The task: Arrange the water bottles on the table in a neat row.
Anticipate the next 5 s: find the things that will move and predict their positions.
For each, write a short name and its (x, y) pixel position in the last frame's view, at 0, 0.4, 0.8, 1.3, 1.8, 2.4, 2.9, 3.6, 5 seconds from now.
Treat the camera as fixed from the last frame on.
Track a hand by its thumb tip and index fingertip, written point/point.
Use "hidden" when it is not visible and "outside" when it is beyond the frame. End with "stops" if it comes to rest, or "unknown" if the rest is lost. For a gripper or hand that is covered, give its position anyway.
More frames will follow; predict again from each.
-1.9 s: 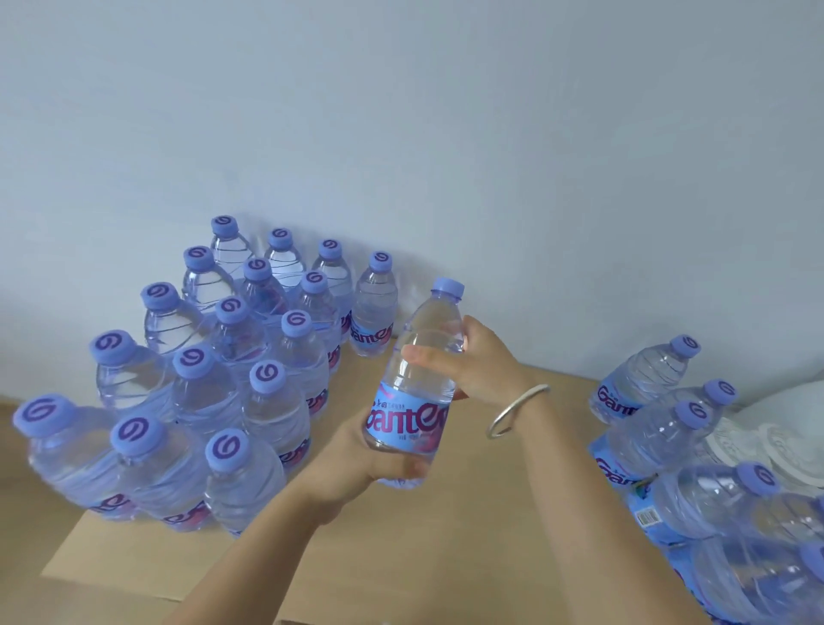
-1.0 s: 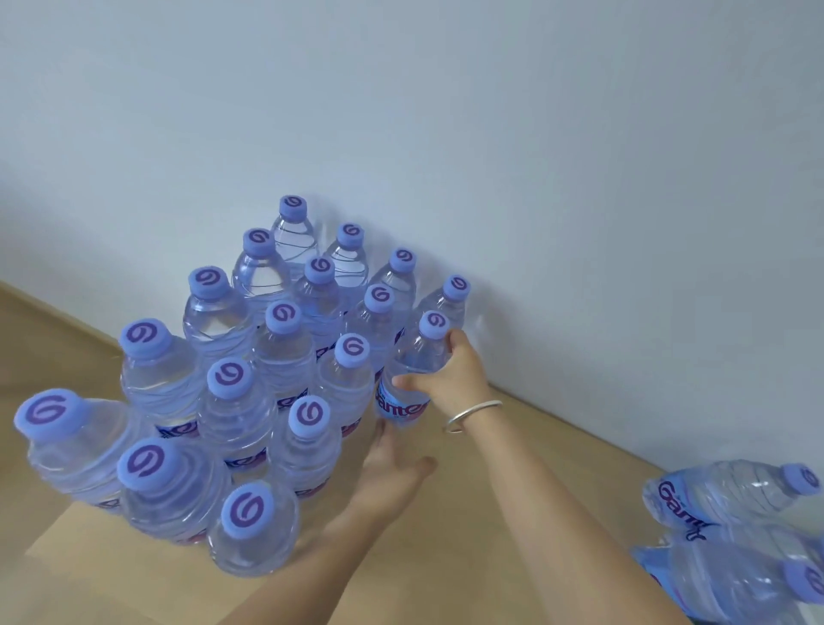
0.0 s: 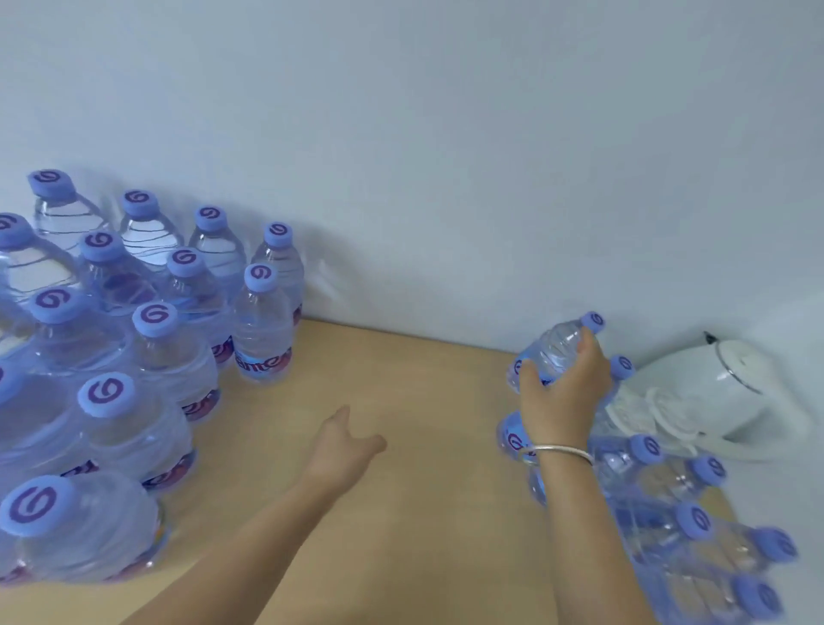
Ganten water bottle: (519, 434) (519, 434) (535, 422) (419, 406) (335, 412) (273, 412) (252, 381) (251, 378) (249, 367)
Ganten water bottle: (615, 461) (615, 461) (615, 461) (615, 461) (615, 461) (615, 461) (615, 461) (615, 461) (513, 448)
left hand: (383, 442)/(344, 407) (434, 482)/(415, 429) (435, 499)/(412, 437) (411, 509)/(394, 450) (345, 543)/(338, 477) (284, 523)/(275, 463) (257, 481)/(245, 420) (260, 463)/(262, 444) (492, 534)/(457, 435)
right hand: (527, 361)/(572, 329) (570, 386)/(612, 375) (534, 378)/(568, 377) (423, 343)/(451, 328) (311, 357)/(348, 339) (236, 380)/(253, 367) (231, 390)/(251, 348) (219, 399)/(271, 336) (583, 394)/(604, 427)

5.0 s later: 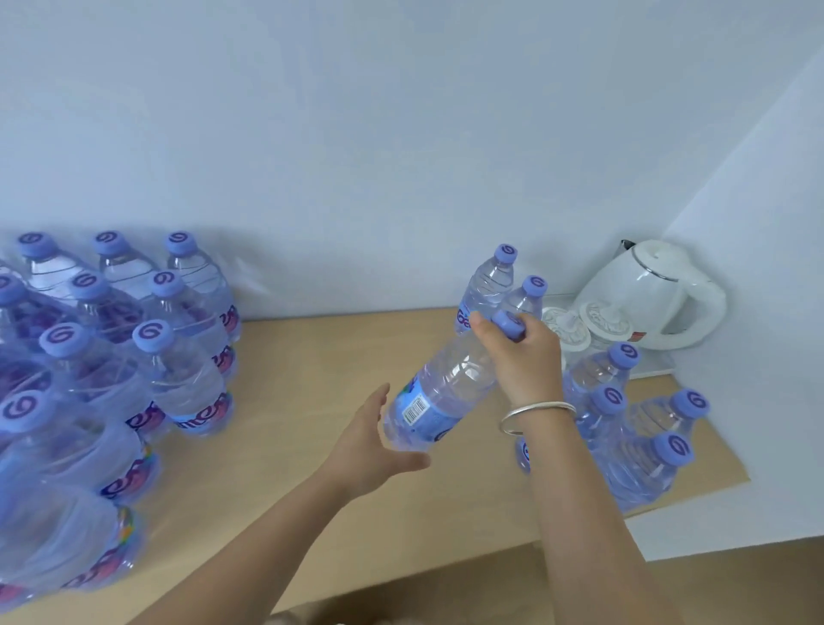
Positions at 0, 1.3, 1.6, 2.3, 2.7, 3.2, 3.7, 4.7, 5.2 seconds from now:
Ganten water bottle: (448, 384) (204, 448) (188, 437) (169, 437) stops
Ganten water bottle: (590, 415) (590, 415) (590, 415) (590, 415) (590, 415) (590, 415) (535, 427) (267, 485) (206, 491)
left hand: (430, 459)/(392, 384) (204, 545)/(217, 521) (216, 517)/(187, 483) (222, 508)/(184, 472) (273, 505)/(223, 478) (486, 511)/(466, 440) (490, 517)/(455, 431) outside/(238, 574) (192, 621)/(137, 543)
right hand: (475, 311)/(497, 334) (148, 406)/(199, 389) (123, 444)/(173, 392) (156, 454)/(147, 402) (163, 449)/(196, 380) (546, 399)/(570, 373) (562, 389)/(582, 369) (126, 514)/(207, 427) (67, 571)/(131, 463)

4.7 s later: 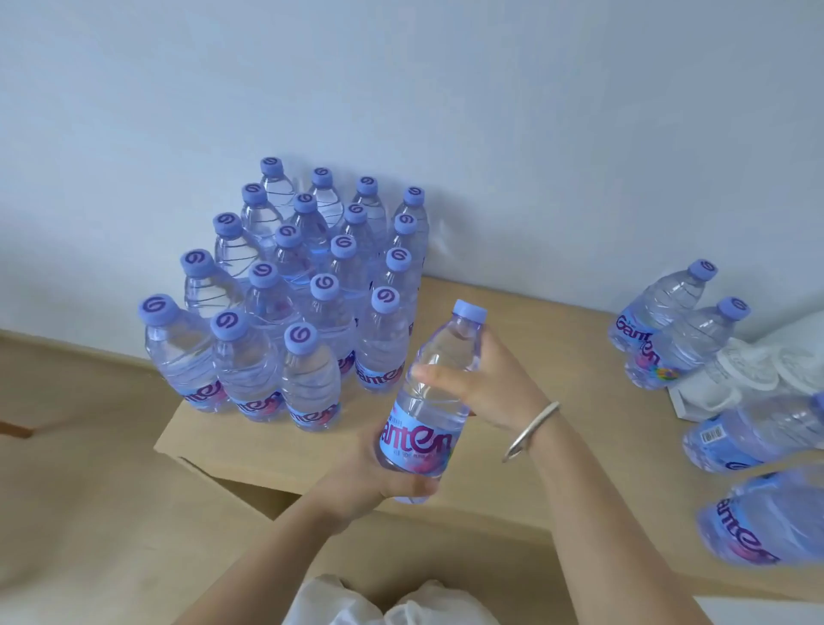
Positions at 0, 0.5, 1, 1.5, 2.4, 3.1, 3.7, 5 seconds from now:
Ganten water bottle: (431, 406) (375, 393) (366, 389) stops
Ganten water bottle: (762, 528) (762, 528) (762, 528) (762, 528) (750, 526) (575, 367) (496, 310) (444, 258)
left hand: (436, 490)/(433, 451) (384, 474)/(352, 407) (364, 469)/(362, 426) (374, 464)/(358, 426) (652, 524)/(636, 497) (627, 434)/(602, 397) (532, 368)/(483, 328) (461, 314)/(443, 302)
right hand: (402, 368)/(432, 336) (347, 396)/(375, 345) (359, 405)/(370, 350) (353, 409)/(372, 349) (774, 491)/outside (636, 334)/(639, 320) (501, 272)/(514, 267) (436, 258)/(446, 228)

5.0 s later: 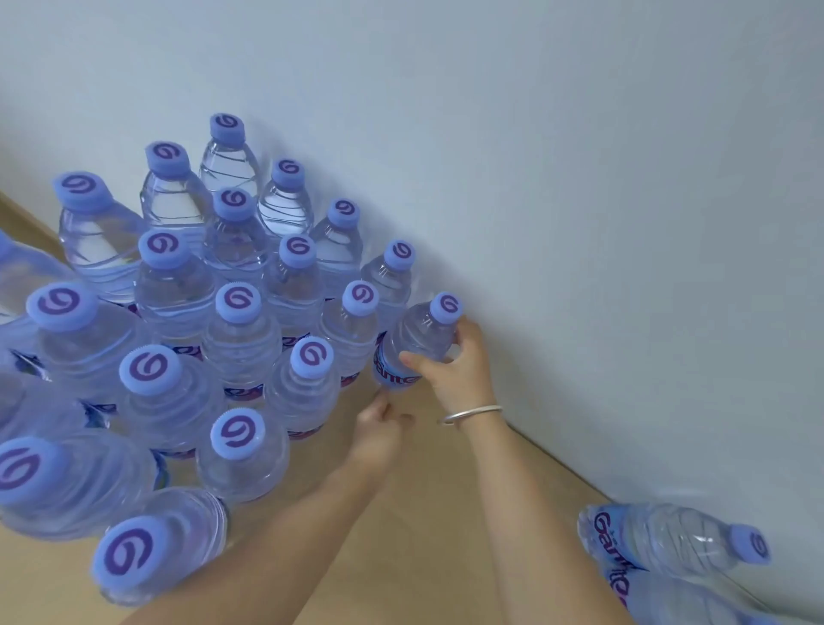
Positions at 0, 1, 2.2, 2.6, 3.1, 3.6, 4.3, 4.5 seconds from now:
Ganten water bottle: (415, 343) (432, 329) stops
Ganten water bottle: (682, 603) (682, 603) (625, 577) (621, 587) (542, 541) (424, 458) (391, 391) (392, 383)
left hand: (405, 421)/(395, 389) (512, 585)/(506, 530) outside/(579, 619) outside outside/(499, 623) (391, 589)/(398, 528) (351, 481)/(369, 428) (354, 475)/(375, 425)
right hand: (394, 352)/(429, 315) (576, 585)/(596, 574) (727, 623)/(741, 609) (708, 614)/(683, 516) (611, 555)/(585, 475) (414, 458)/(445, 407) (373, 401)/(413, 368) (371, 392)/(407, 349)

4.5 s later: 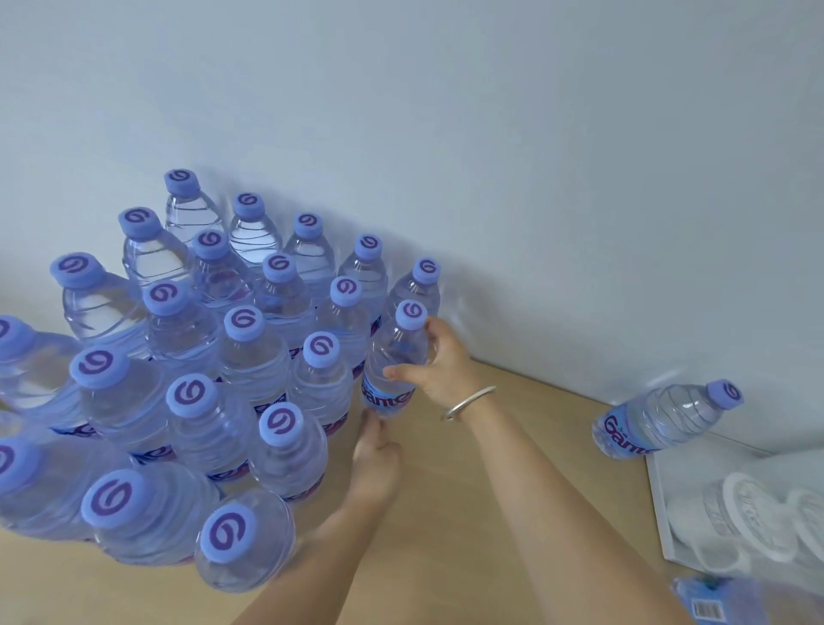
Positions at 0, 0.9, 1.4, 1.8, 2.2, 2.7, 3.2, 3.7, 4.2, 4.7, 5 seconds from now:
Ganten water bottle: (663, 419) (663, 419) (663, 419) (640, 429) (626, 401) (579, 429) (479, 428) (374, 430) (380, 409) stops
left hand: (387, 448)/(392, 403) (479, 441)/(461, 395) (562, 451)/(549, 409) (570, 454)/(550, 403) (612, 498)/(559, 414) (582, 562)/(556, 493) (487, 550)/(455, 475) (394, 530)/(368, 467) (408, 494)/(391, 442) (425, 524)/(398, 476) (580, 598)/(559, 522)
right hand: (380, 370)/(399, 326) (517, 378)/(544, 358) (646, 413)/(728, 410) (618, 417)/(657, 414) (630, 381)/(629, 360) (582, 383)/(574, 350) (479, 392)/(478, 377) (355, 452)/(381, 395) (353, 437)/(388, 375) (404, 432)/(441, 381) (788, 556)/outside

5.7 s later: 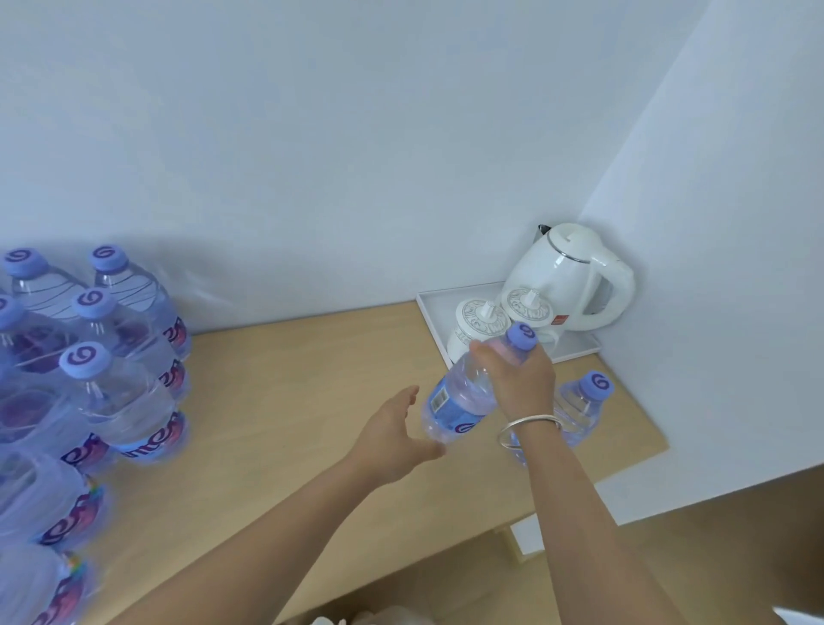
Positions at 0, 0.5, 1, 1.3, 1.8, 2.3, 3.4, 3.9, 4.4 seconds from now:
Ganten water bottle: (472, 388) (365, 389) (232, 426) (146, 445) (120, 468) stops
Ganten water bottle: (573, 410) (573, 410) (573, 410) (573, 410) (573, 410) (573, 410) (548, 416) (466, 384) (363, 404)
left hand: (448, 443)/(420, 381) (362, 489)/(380, 450) (232, 534)/(247, 494) (161, 543)/(135, 494) (168, 554)/(147, 524) (161, 535)/(158, 516) (482, 489)/(464, 452) (468, 484)/(433, 401) (304, 586)/(359, 511)
right hand: (473, 340)/(493, 348) (335, 317)/(347, 309) (171, 363)/(190, 352) (46, 452)/(110, 394) (71, 492)/(98, 436) (74, 504)/(82, 426) (533, 416)/(580, 390) (467, 363)/(510, 354) (335, 362)/(323, 348)

